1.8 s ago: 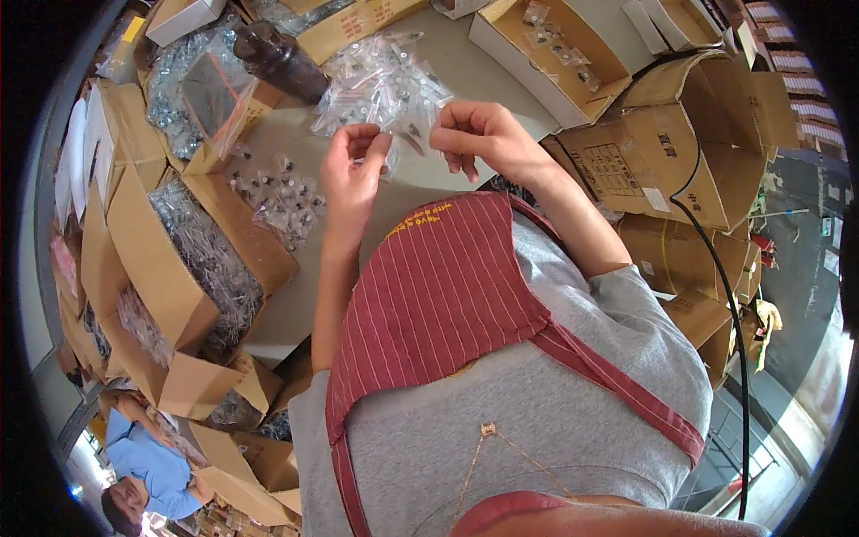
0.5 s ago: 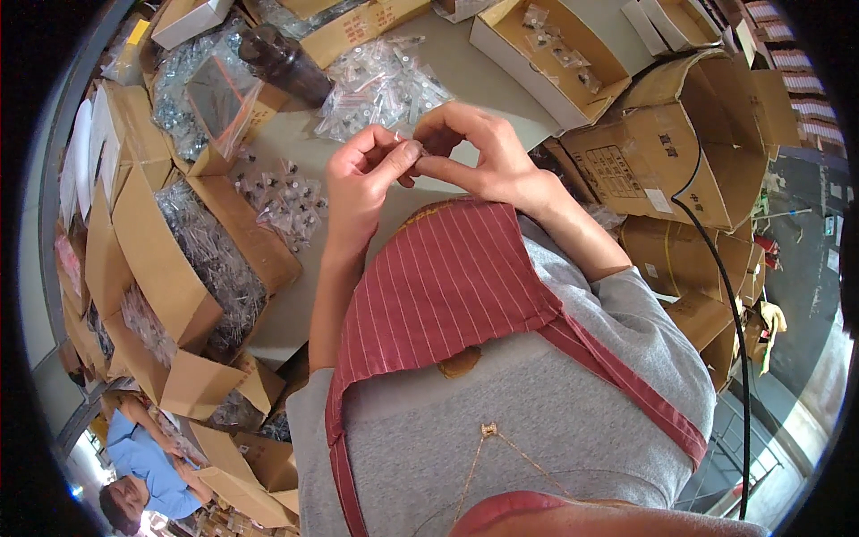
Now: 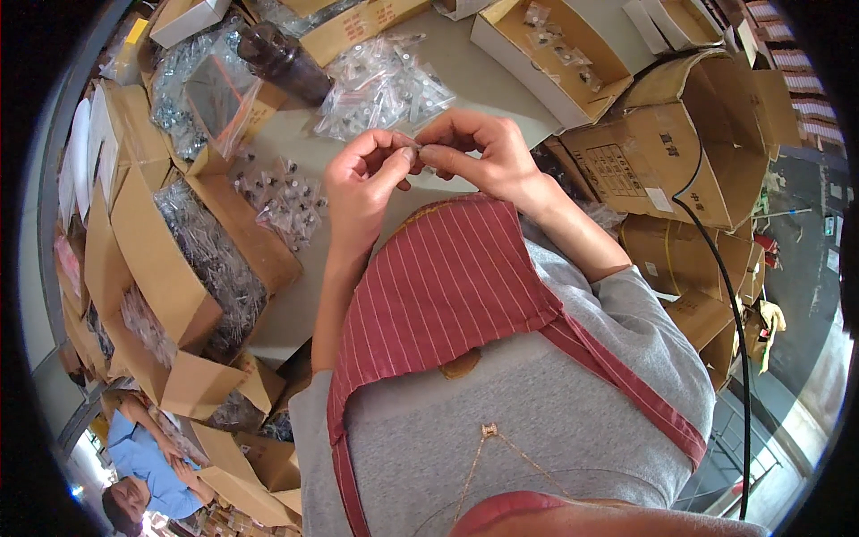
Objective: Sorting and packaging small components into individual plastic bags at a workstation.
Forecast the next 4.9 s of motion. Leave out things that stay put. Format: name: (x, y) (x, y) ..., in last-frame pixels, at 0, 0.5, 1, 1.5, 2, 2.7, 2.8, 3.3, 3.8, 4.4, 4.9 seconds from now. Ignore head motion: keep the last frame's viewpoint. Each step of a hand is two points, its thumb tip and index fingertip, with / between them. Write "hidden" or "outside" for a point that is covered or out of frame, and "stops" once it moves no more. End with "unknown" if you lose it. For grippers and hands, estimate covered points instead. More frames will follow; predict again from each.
clear zip bag with small wrench: (417, 157) (415, 160) (428, 169) (416, 149) (417, 131) (427, 146) (420, 145) (405, 152) (405, 145) (412, 148) (412, 155)
left hand: (407, 151)/(412, 148) (404, 154)/(409, 152) (420, 159)/(415, 168) (415, 155)/(416, 159) (391, 139)/(394, 129) (398, 154)/(401, 150) (387, 153)/(393, 152) (373, 156)/(379, 153) (392, 157)/(392, 148) (396, 148)/(401, 150) (402, 154)/(406, 148)
right hand: (429, 153)/(422, 144) (426, 158)/(420, 140) (436, 167)/(435, 159) (437, 153)/(416, 145) (447, 127)/(432, 119) (451, 136)/(452, 143) (452, 130)/(453, 137) (447, 151)/(429, 140) (440, 135)/(426, 129) (446, 149)/(421, 137) (439, 156)/(434, 150)

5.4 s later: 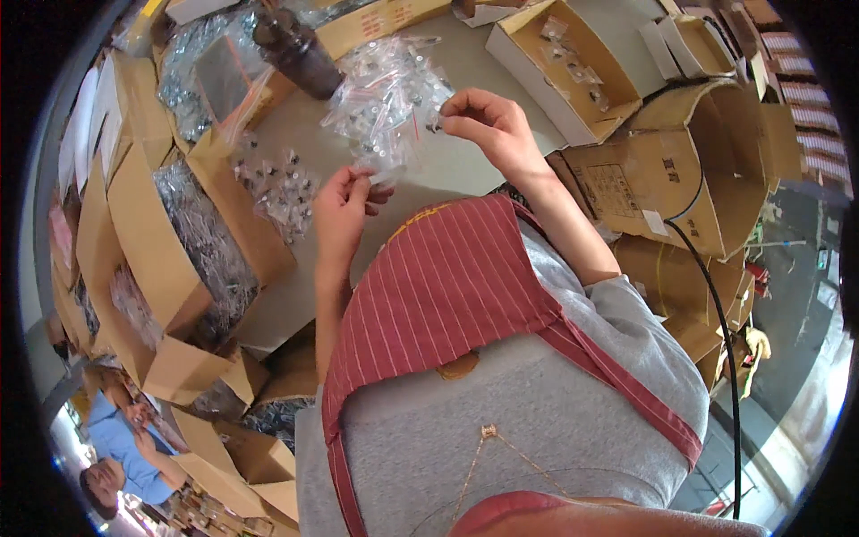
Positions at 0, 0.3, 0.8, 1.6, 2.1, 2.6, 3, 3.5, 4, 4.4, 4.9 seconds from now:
clear zip bag with small wrench: (384, 158) (400, 179) (409, 166) (400, 190) (422, 176) (433, 176) (433, 183) (443, 196) (449, 201) (444, 213) (425, 167)
small packet of black screws: hidden hidden hidden (563, 86) (523, 82) (440, 150) (436, 181) (444, 194) hidden hidden hidden
left hand: (369, 178)/(377, 170) (399, 189)/(400, 182) (417, 178)/(409, 162) (431, 191)/(416, 189) (462, 186)/(446, 183) (485, 188)/(469, 179) (476, 196)/(476, 175) (493, 213)/(485, 192) (495, 223)/(488, 198) (488, 225)/(490, 190) (401, 145)/(406, 141)
right hand: (445, 127)/(444, 128) (394, 135)/(375, 120) (441, 148)/(436, 134) (564, 86)/(566, 77) (557, 74)/(544, 61) (473, 129)/(458, 119) (469, 177)/(444, 171) (461, 181)/(449, 171) (512, 201)/(471, 196) (501, 219)/(477, 209) (450, 155)/(441, 130)

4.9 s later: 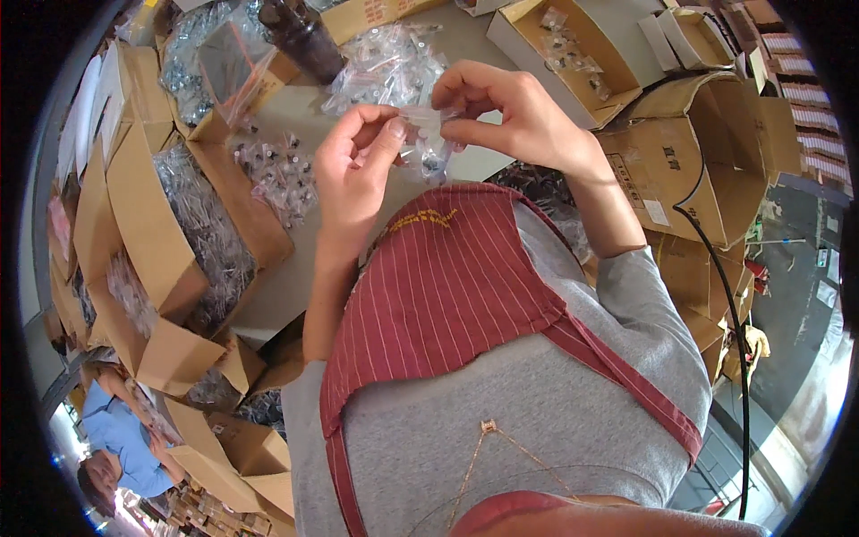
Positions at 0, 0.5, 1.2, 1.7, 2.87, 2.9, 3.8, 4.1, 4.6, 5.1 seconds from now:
clear zip bag with small wrench: (425, 144) (426, 161) (392, 125) hidden hidden hidden hidden hidden hidden hidden
clear zip bag with small wrench: hidden hidden hidden hidden (387, 113) (386, 113) (415, 146) (413, 119) (403, 124) (399, 113)
left hand: (401, 122)/(407, 119) (401, 139)/(402, 143) (357, 125)/(363, 122) (366, 112)/(347, 106) (343, 110)/(334, 95) (344, 111)/(334, 96) (409, 123)/(415, 136) (403, 124)/(397, 128) (387, 114)/(387, 111) (387, 127)/(388, 124)
right hand: (451, 131)/(441, 107) (432, 145)/(426, 137) (405, 111)/(408, 118) (389, 79)/(371, 67) (424, 116)/(416, 118) (424, 116)/(417, 118) (425, 136)/(432, 149) (433, 109)/(435, 110) (432, 113)/(420, 102) (435, 100)/(418, 93)

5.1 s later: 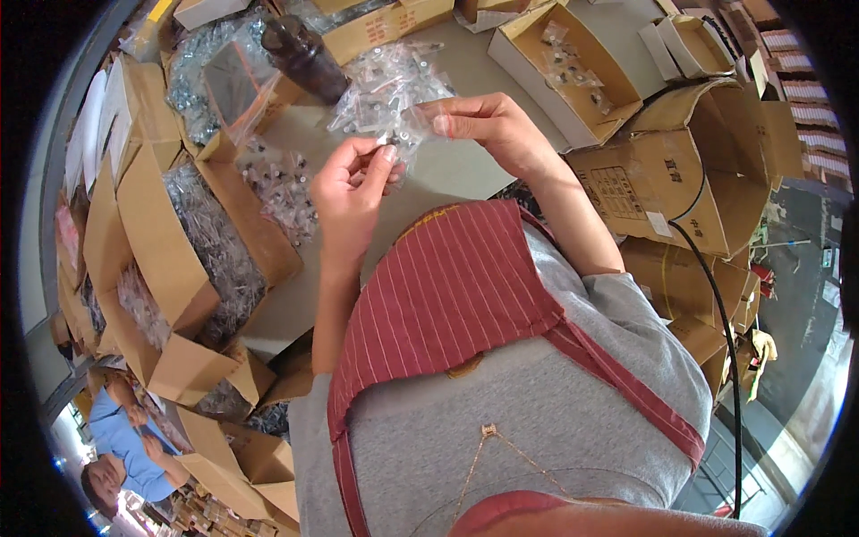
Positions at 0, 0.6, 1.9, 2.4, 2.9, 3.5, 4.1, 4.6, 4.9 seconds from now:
clear zip bag with small wrench: (403, 137) (346, 166) (421, 177) (442, 171) (426, 181) (426, 230) (422, 204) (424, 166) (413, 174)
small packet of black screws: hidden hidden (539, 70) (457, 125) (428, 175) hidden hidden hidden hidden
tiny packet of dark hardware: (419, 124) (439, 113) hidden hidden hidden hidden hidden hidden hidden
left hand: (391, 151)/(392, 148) (354, 191)/(353, 179) (462, 190)/(450, 176) (489, 196)/(471, 186) (472, 190)/(471, 164) (450, 196)/(466, 183) (403, 147)/(452, 149) (403, 139)/(405, 137) (386, 155)/(389, 154)
right hand: (437, 125)/(421, 117) (461, 107)/(452, 105) (553, 57)/(550, 55) (467, 114)/(478, 97) (450, 205)/(444, 179) (446, 232)/(431, 210) (441, 191)/(421, 175) (433, 141)/(427, 121) (413, 158)/(408, 148)

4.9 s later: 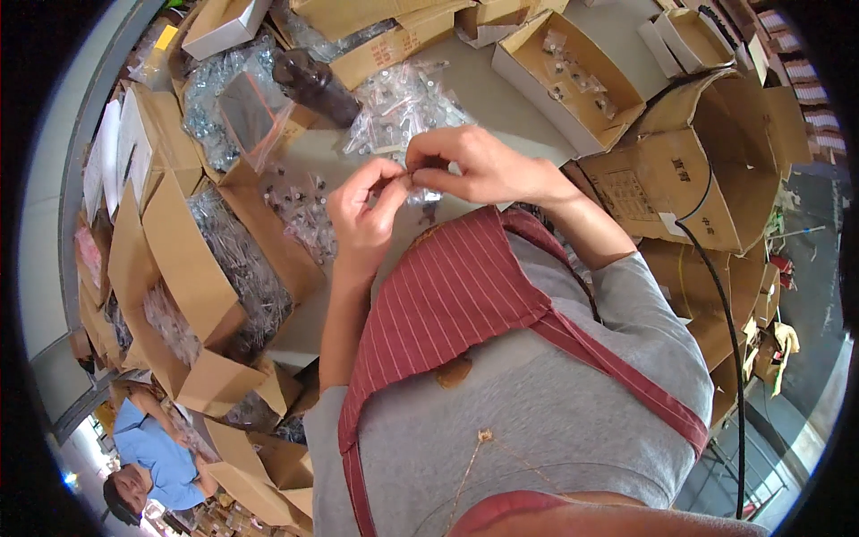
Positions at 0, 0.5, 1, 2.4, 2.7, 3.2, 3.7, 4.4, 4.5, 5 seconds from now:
clear zip bag with small wrench: (424, 196) outside hidden hidden hidden hidden hidden hidden hidden hidden
clear zip bag with small wrench: hidden hidden (409, 180) (431, 174) (429, 175) (427, 190) (420, 173) (413, 159) (416, 150) (418, 157)
left hand: (398, 179)/(401, 178) (409, 180)/(390, 179) (409, 194)/(402, 195) (421, 164)/(436, 170) (417, 169)/(428, 168) (420, 181)/(423, 179) (417, 181)/(417, 181) (387, 175)/(381, 166) (377, 172)/(369, 162) (405, 174)/(396, 171)
right hand: (423, 181)/(418, 171) outside (407, 138)/(396, 137) (438, 167)/(451, 173) (435, 167)/(448, 172) (439, 189)/(443, 182) (431, 171)/(432, 165) (430, 140)/(413, 136) (433, 133)/(416, 128) (435, 145)/(422, 142)

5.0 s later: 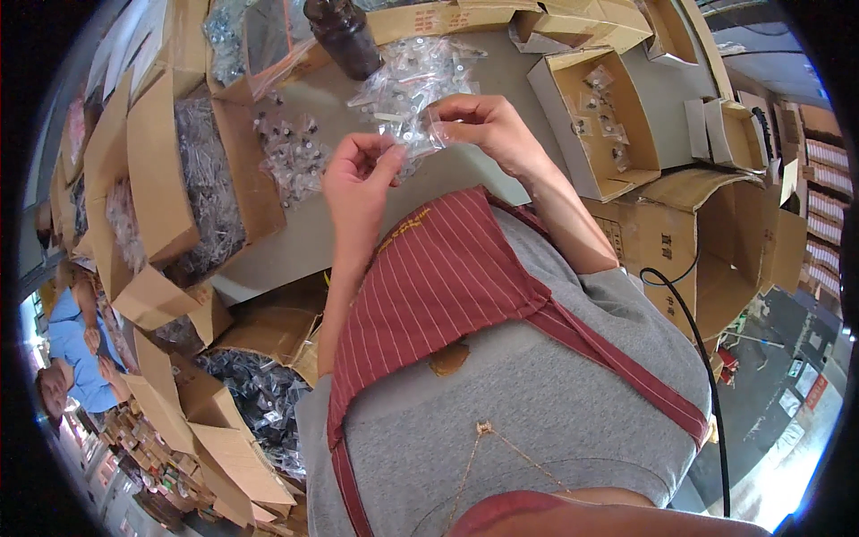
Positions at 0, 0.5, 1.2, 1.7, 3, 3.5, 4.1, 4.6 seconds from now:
clear zip bag with small wrench: (419, 138) (415, 152) (387, 216) (399, 186) (457, 154) (452, 165) (449, 164) (470, 177)
small packet of black screws: hidden hidden hidden hidden (509, 108) (457, 158) (452, 158) hidden
left hand: (399, 151)/(392, 144) (413, 162)/(399, 149) (409, 222)/(409, 206) (429, 191)/(424, 182) (496, 174)/(489, 162) (493, 176)/(487, 156) (487, 176)/(487, 153) (492, 193)/(495, 168)
right hand: (440, 132)/(428, 123) (439, 142)/(436, 133) (438, 128)/(435, 125) (574, 103)/(579, 92) (530, 105)/(515, 86) (480, 151)/(446, 151) (481, 156)/(461, 151) (490, 174)/(465, 174)

